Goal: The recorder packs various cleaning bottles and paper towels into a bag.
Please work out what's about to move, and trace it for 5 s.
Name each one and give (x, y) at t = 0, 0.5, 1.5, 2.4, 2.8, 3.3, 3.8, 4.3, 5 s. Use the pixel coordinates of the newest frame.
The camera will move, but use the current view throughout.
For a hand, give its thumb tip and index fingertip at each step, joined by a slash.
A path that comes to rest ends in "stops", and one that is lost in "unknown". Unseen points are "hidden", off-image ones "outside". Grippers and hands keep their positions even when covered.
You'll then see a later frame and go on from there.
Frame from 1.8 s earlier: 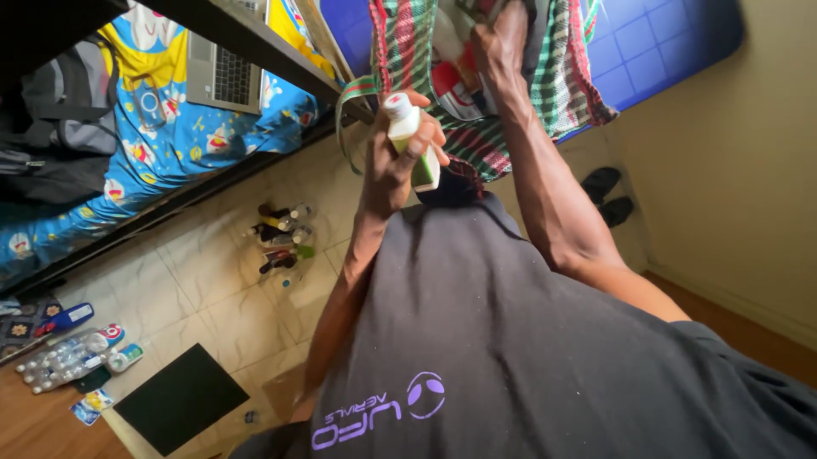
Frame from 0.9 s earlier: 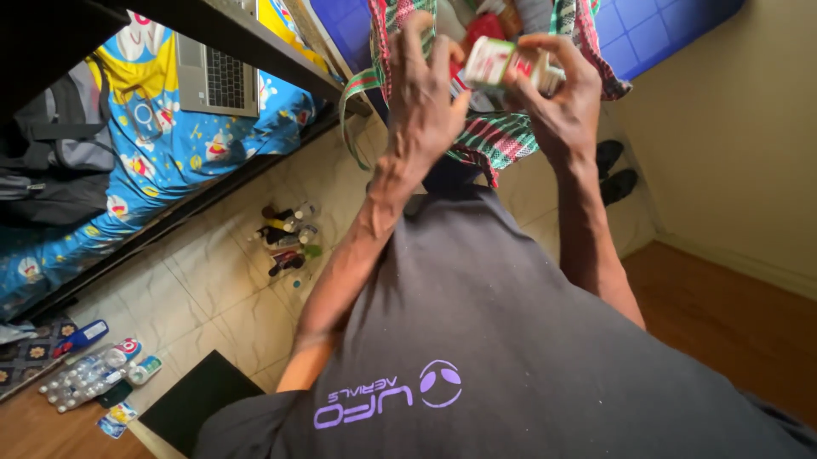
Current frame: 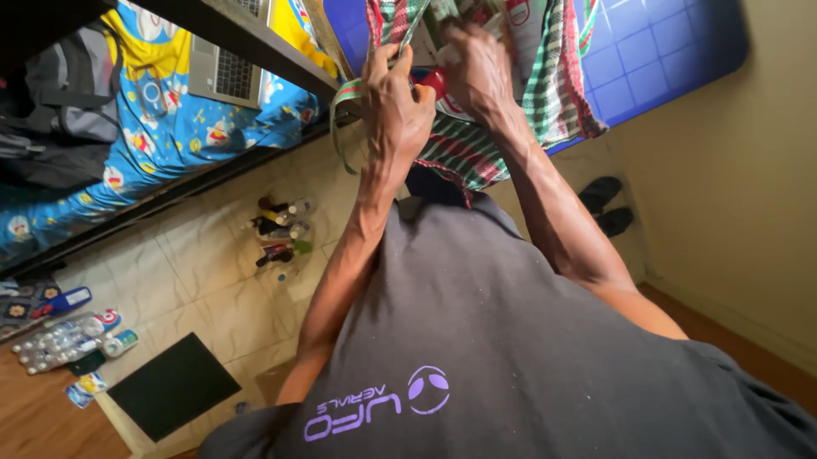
red and green plaid woven bag: (483, 83) (489, 88) (354, 276) (354, 276) hidden hidden hidden hidden hidden
left hand: (416, 84)/(403, 44) (442, 106)/(426, 52) (257, 303)/(221, 296) (232, 453)/(213, 458) outside outside outside outside outside
right hand: (455, 58)/(445, 20) (482, 162)/(512, 173) (262, 320)/(241, 319) (186, 452)/outside outside outside outside outside outside

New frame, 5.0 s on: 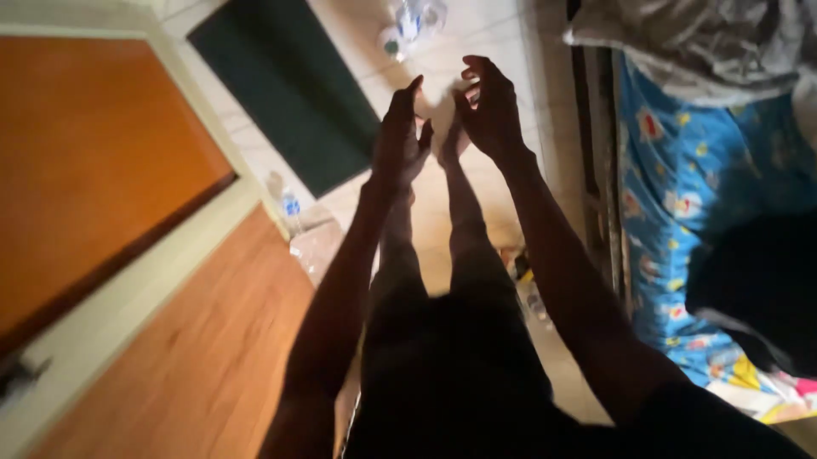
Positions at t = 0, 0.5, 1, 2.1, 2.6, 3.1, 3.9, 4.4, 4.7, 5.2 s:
blue Harpic bottle with red cap: hidden hidden outside (483, 145) (396, 191) outside outside outside outside outside
blue Harpic bottle with red cap: hidden hidden hidden (575, 72) (654, 448) outside outside outside outside outside
left hand: (430, 122)/(419, 73) (463, 58)/(459, 24) (447, 76)/(447, 59) (510, 94)/(513, 74) (419, 262)/(441, 236) outside outside outside outside outside
right hand: (454, 88)/(463, 55) (475, 14)/outside outside (580, 108)/(592, 101) outside outside outside outside outside outside

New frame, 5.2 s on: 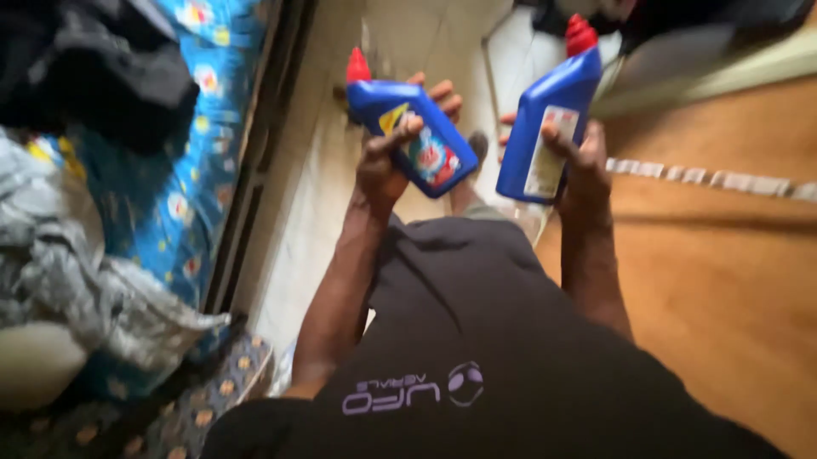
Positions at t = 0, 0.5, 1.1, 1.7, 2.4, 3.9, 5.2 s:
blue Harpic bottle with red cap: (414, 134) outside outside outside hidden hidden outside
blue Harpic bottle with red cap: (549, 124) outside outside outside hidden outside outside
left hand: (422, 131)/(424, 84) outside outside outside outside outside outside
right hand: (547, 131)/(525, 118) outside outside outside unknown

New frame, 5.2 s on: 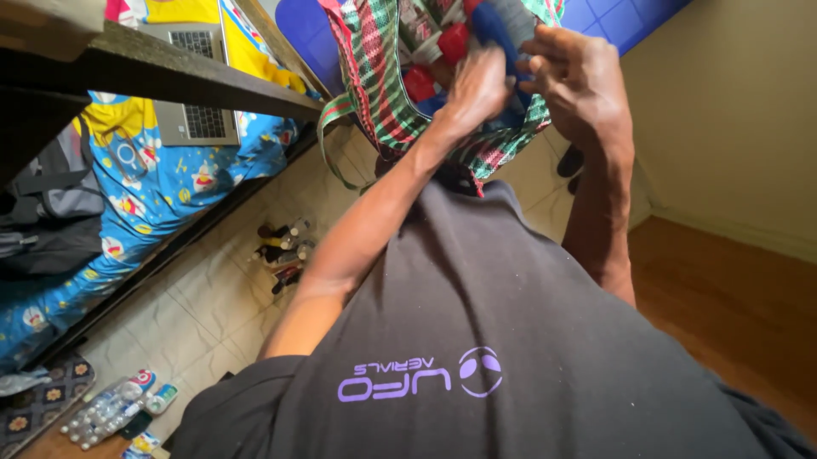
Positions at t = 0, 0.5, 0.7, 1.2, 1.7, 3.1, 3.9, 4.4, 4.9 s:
red and green plaid woven bag: (440, 89) (439, 95) (445, 100) (448, 97) (455, 102) (470, 96) (460, 65) stops
blue Harpic bottle with red cap: (502, 45) (500, 55) (499, 60) (497, 71) (485, 69) stops
right hand: (535, 60)/(536, 28) (532, 57)/(528, 30) (533, 54)/(527, 30) (537, 53)/(528, 30) (543, 55)/(533, 33) (468, 100)/(462, 60) (460, 85)/(455, 55) (318, 218)/(312, 213) (272, 316)/(252, 315)

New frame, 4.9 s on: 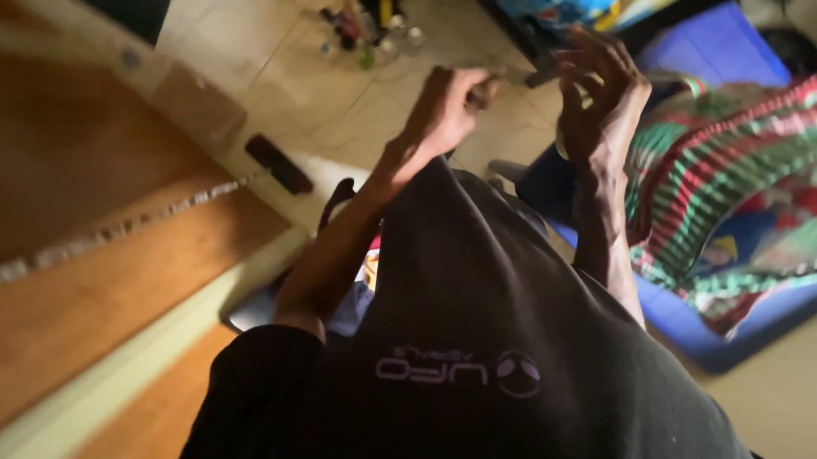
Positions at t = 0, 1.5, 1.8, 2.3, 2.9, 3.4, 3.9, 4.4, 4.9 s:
left hand: (492, 92)/(490, 87) (395, 165)/(385, 144) (297, 118)/(287, 100) (216, 95)/(204, 79) outside outside outside outside outside
right hand: (563, 68)/(570, 40) (384, 126)/(374, 121) (297, 70)/(283, 65) (185, 34)/(174, 36) outside outside outside outside outside

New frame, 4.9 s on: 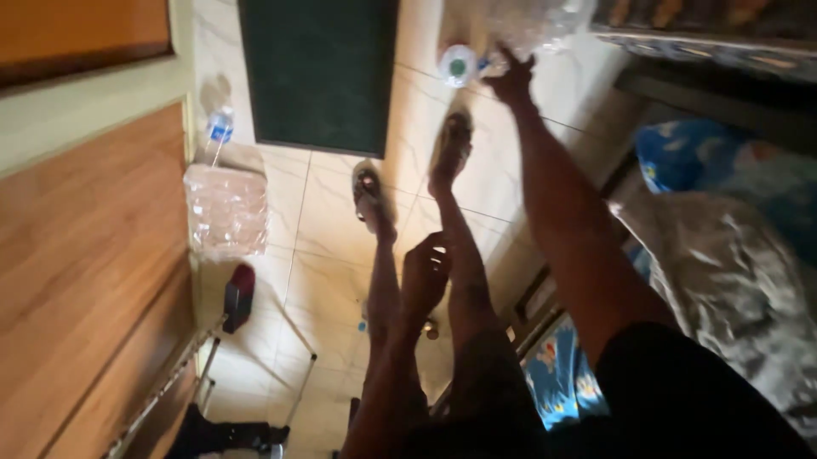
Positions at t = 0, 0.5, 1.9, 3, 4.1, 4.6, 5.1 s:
wrapped paper roll with green sticker: (457, 65) (457, 65) (360, 179) (251, 417) outside outside outside
wrapped paper roll with white top: (512, 69) (512, 69) (335, 265) outside outside outside outside
clear plastic water bottle: (492, 51) (380, 33) outside hidden hidden hidden hidden
left hand: (446, 257)/(450, 237) (427, 223)/(435, 205) (329, 333)/(197, 292) outside outside outside outside
right hand: (482, 79)/(499, 40) (432, 68)/(433, 32) (280, 350)/(303, 297) outside outside outside outside

